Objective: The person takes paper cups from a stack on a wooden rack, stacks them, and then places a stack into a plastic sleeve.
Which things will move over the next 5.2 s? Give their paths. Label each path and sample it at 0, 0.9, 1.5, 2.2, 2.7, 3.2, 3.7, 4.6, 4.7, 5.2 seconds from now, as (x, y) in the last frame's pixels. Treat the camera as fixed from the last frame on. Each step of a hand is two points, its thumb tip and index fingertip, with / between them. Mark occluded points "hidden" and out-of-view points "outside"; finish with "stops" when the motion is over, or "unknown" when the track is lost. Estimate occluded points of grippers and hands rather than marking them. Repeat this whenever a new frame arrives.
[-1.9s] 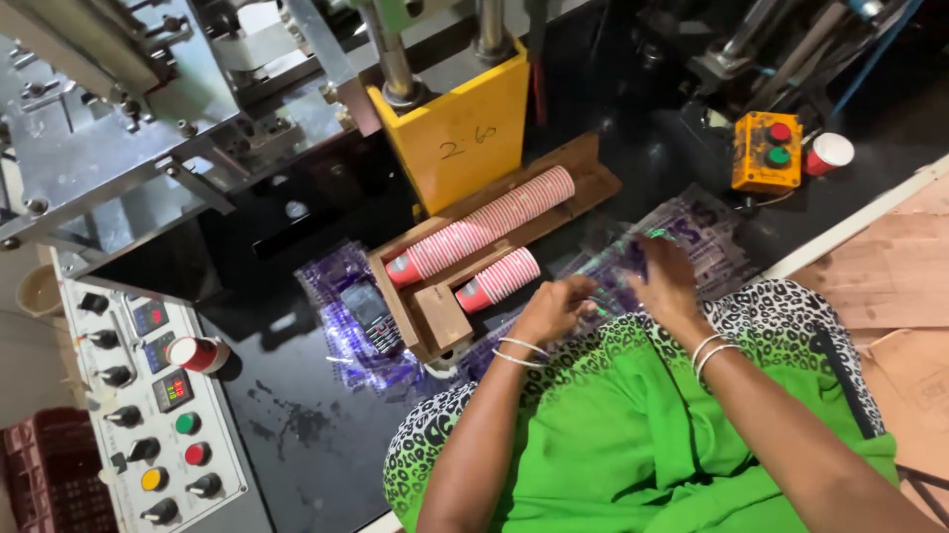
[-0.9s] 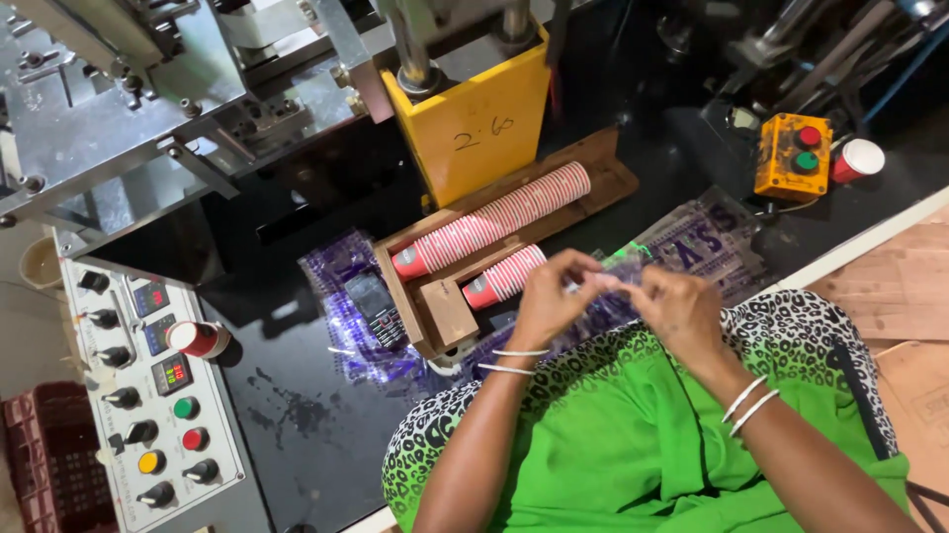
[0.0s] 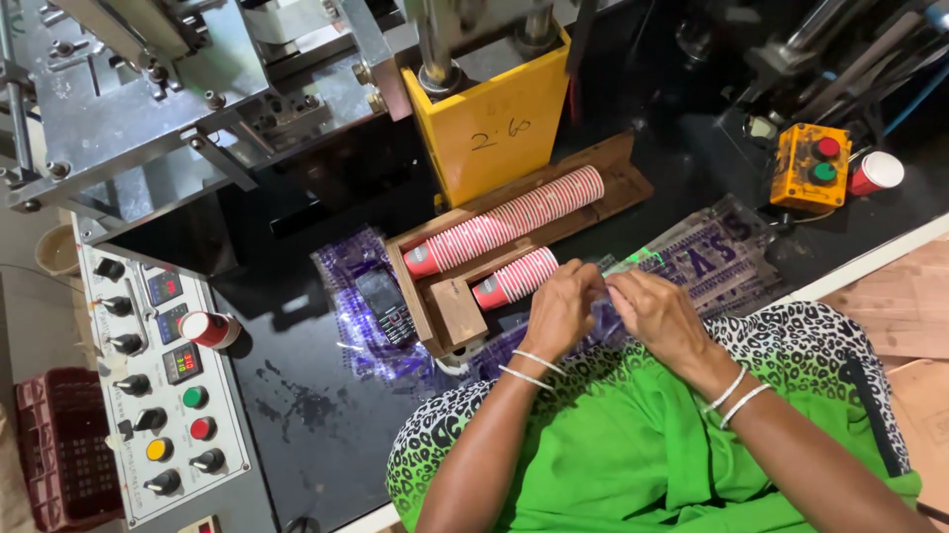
long stack of red paper cups: (504, 221) (514, 204) (634, 363) (743, 455) (728, 397) (779, 384) outside hidden hidden hidden
clear purple-printed plastic sleeve: (603, 308) (499, 272) (524, 308) (612, 341) (680, 274) (719, 351) (874, 442) outside outside outside
left hand: (590, 301)/(593, 289) (463, 255)/(452, 256) (519, 281)/(516, 283) (623, 303)/(641, 291) (714, 404)/(721, 403) (749, 422)/(746, 421) outside/(948, 439) outside outside (940, 419)/(891, 383)
right hand: (619, 288)/(618, 284) (564, 214)/(568, 161) (676, 373)/(624, 364) (703, 378)/(638, 346) (707, 321)/(712, 299) (789, 456)/(765, 440) outside/(926, 419) outside outside outside

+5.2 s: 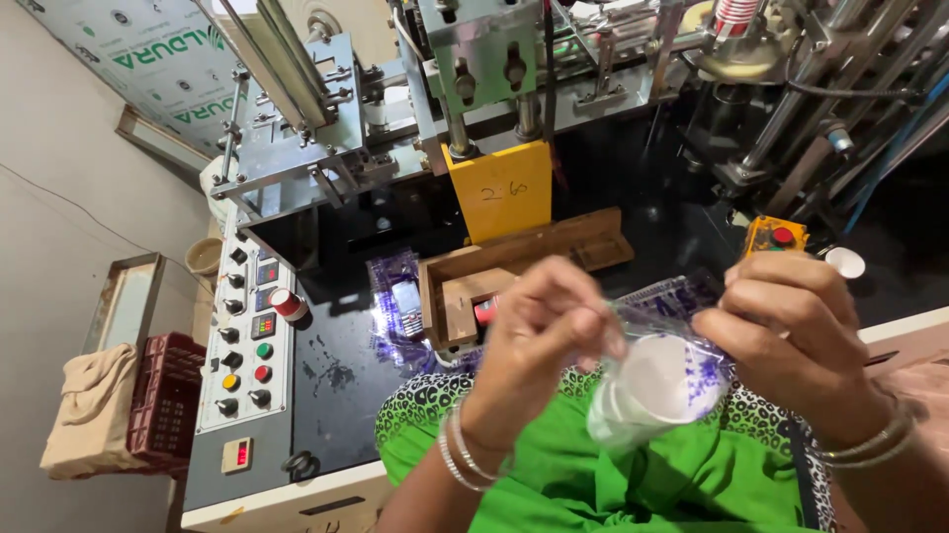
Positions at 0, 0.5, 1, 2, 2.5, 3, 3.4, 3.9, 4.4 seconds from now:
long stack of red paper cups: (645, 394) (722, 459) (658, 310) (646, 398) (605, 351) (601, 333) (605, 400) (600, 365) (406, 416)
clear purple-printed plastic sleeve: (655, 382) (733, 452) (658, 310) (645, 391) (606, 346) (601, 331) (605, 400) (600, 365) (406, 416)
left hand: (591, 311)/(593, 306) (652, 427)/(700, 381) (683, 403)/(687, 408) (672, 311)/(666, 324) (612, 308)/(611, 296) (587, 296)/(579, 274) (592, 343)/(582, 334) (566, 375)/(555, 338) (424, 433)/(420, 404)
right hand: (695, 325)/(699, 317) (757, 427)/(752, 391) (804, 321)/(789, 297) (662, 276)/(646, 261) (635, 321)/(632, 307) (580, 364)/(598, 296) (640, 357)/(628, 330) (631, 291)/(627, 309) (530, 337)/(514, 306)

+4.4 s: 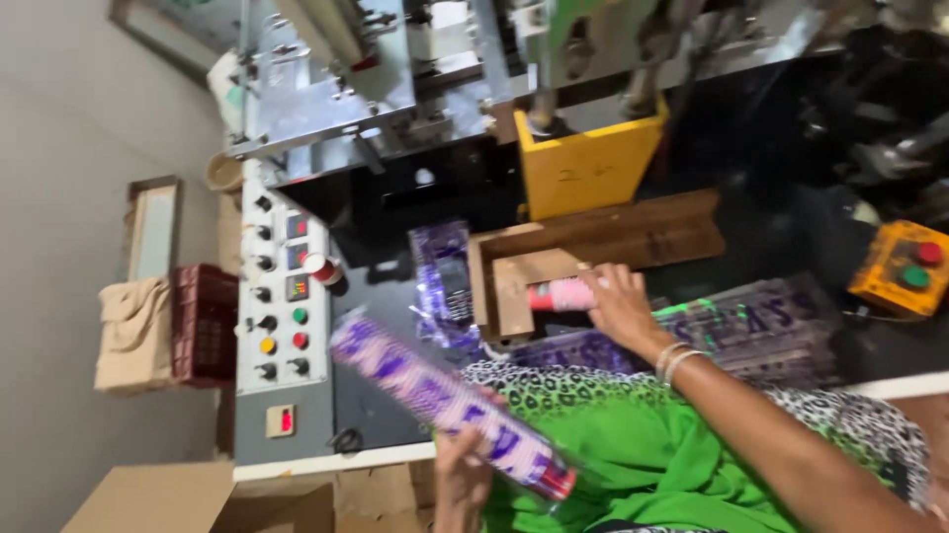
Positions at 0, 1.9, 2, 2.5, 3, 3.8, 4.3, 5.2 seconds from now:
short stack of red paper cups: (564, 295) (520, 246) (520, 246) (520, 246) (520, 246) hidden hidden hidden
long stack of red paper cups: hidden outside outside (720, 217) (617, 238) (574, 249) stops
short stack of red paper cups: hidden hidden hidden hidden hidden (687, 231) (552, 310) (552, 310)
left hand: (474, 431)/(466, 387) (531, 335)/(533, 330) (531, 345)/(538, 337) (532, 339)/(534, 328) (548, 324)/(555, 309) (624, 264)/(666, 231) (624, 382)/(637, 340) (668, 343)/(659, 332)
right hand: (590, 313)/(578, 276) outside outside (628, 240)/(636, 225) (703, 256)/(725, 237) (687, 254)/(690, 217) (680, 310)/(710, 282) (690, 358)/(697, 304)

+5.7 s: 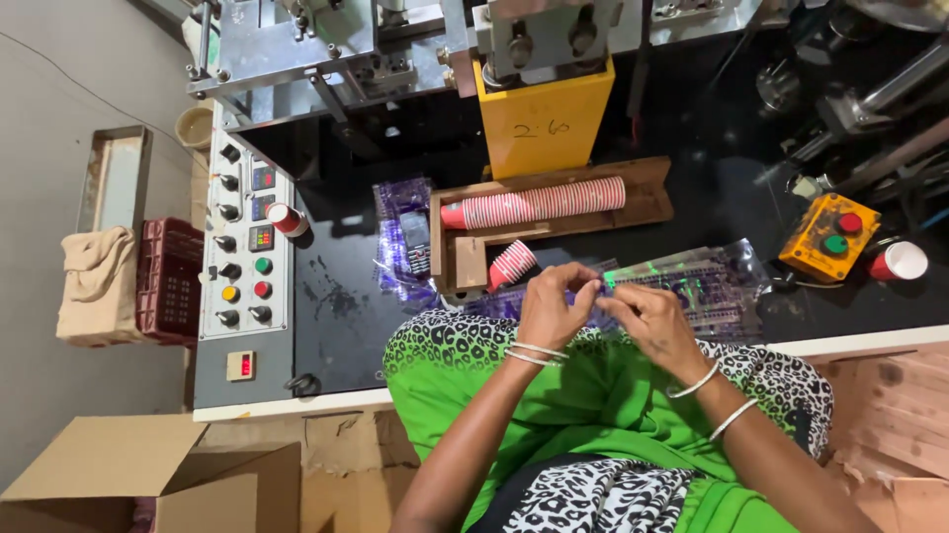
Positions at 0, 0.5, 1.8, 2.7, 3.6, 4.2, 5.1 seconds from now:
long stack of red paper cups: (534, 203) (534, 203) (582, 243) (601, 344) (621, 353) (646, 333) (710, 383)
clear purple-printed plastic sleeve: (605, 296) (599, 281) (506, 260) (538, 256) (605, 239) (620, 304) (746, 383)
left hand: (597, 283)/(592, 277) (573, 294)/(568, 277) (489, 208)/(482, 209) (550, 176)/(537, 178) (624, 273)/(626, 266) (658, 328)/(655, 314) (678, 360)/(688, 352)
right hand: (604, 301)/(623, 309) (620, 273)/(619, 260) (632, 268)/(597, 272) (600, 266)/(568, 242) (643, 273)/(633, 268) (701, 396)/(683, 372) (863, 315)/(860, 314)

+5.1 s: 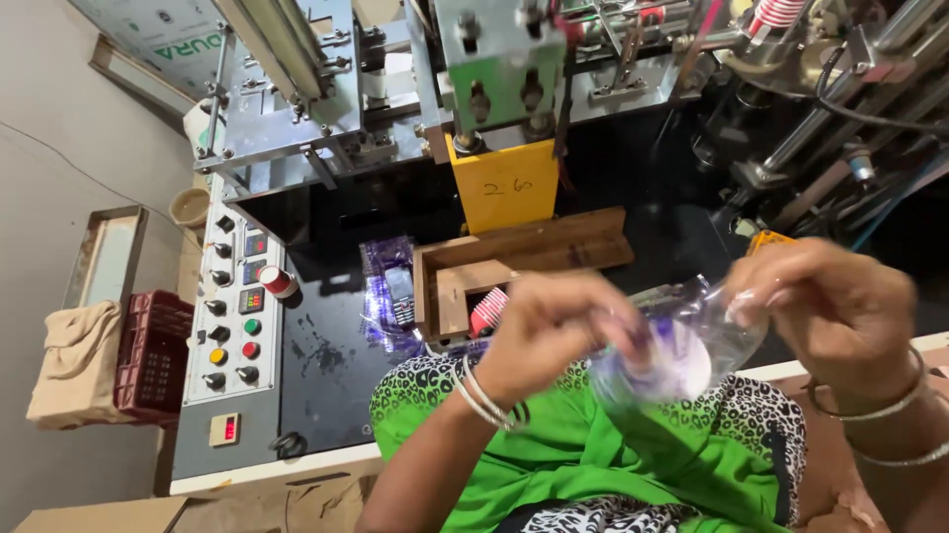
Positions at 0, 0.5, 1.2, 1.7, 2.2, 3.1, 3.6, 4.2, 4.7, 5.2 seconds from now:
long stack of red paper cups: (655, 363) (712, 406) (884, 345) (650, 379) (627, 408) (609, 385) (604, 425) (550, 379) (467, 400) hidden
short stack of red paper cups: (488, 311) (488, 311) (488, 311) (488, 311) (488, 311) (488, 311) (488, 311) (488, 311) (502, 322) (458, 266)
clear purple-printed plastic sleeve: (675, 348) (715, 391) (884, 345) (650, 379) (627, 405) (609, 385) (604, 421) (550, 375) (464, 396) hidden
left hand: (620, 333)/(631, 332) (664, 377)/(662, 361) (680, 216)/(697, 266) (725, 329)/(733, 321) (667, 332)/(668, 329) (617, 301)/(608, 286) (622, 362)/(601, 353) (578, 451)/(564, 383) (504, 437)/(504, 402) (439, 431)/(440, 403)
right hand: (759, 297)/(755, 295) (739, 362)/(750, 328) (765, 245)/(773, 228) (785, 318)/(772, 306) (669, 307)/(665, 295) (581, 382)/(613, 320) (632, 366)/(645, 353) (583, 257)/(592, 283) (518, 339)/(508, 305) (506, 285)/(546, 270)

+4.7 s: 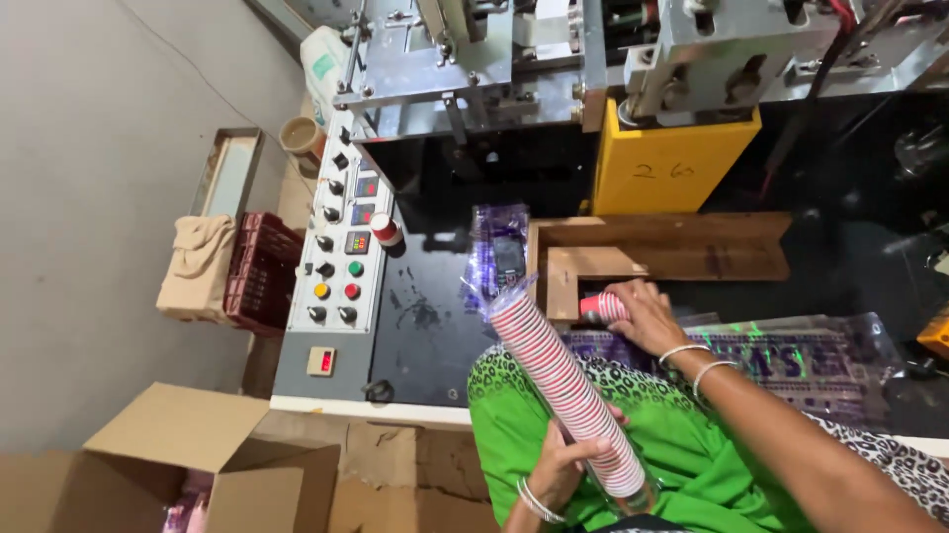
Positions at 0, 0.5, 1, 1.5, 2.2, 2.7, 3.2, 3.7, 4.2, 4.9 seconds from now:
short stack of red paper cups: (603, 308) (568, 240) stops
clear purple-printed plastic sleeve: hidden (717, 353) (717, 353) (717, 353) (717, 353) (719, 361) (713, 347) (709, 327) (690, 330) (680, 327)
left hand: (607, 445)/(605, 403) (531, 418)/(530, 385) (517, 359)/(491, 332) (510, 282)/(465, 262) (555, 251)/(554, 232) (645, 385)/(684, 341) (726, 356)/(724, 325) (703, 305)/(699, 300) (695, 294)/(689, 291) (675, 300)/(678, 294)
right hand: (613, 328)/(609, 288) (606, 265)/(654, 255) (624, 309)/(648, 277) (755, 382)/(775, 360) (834, 292)/(864, 270) (815, 384)/(841, 375) (746, 371)/(753, 366) (724, 326)/(733, 324) (694, 323)/(713, 327) (690, 307)/(692, 296)

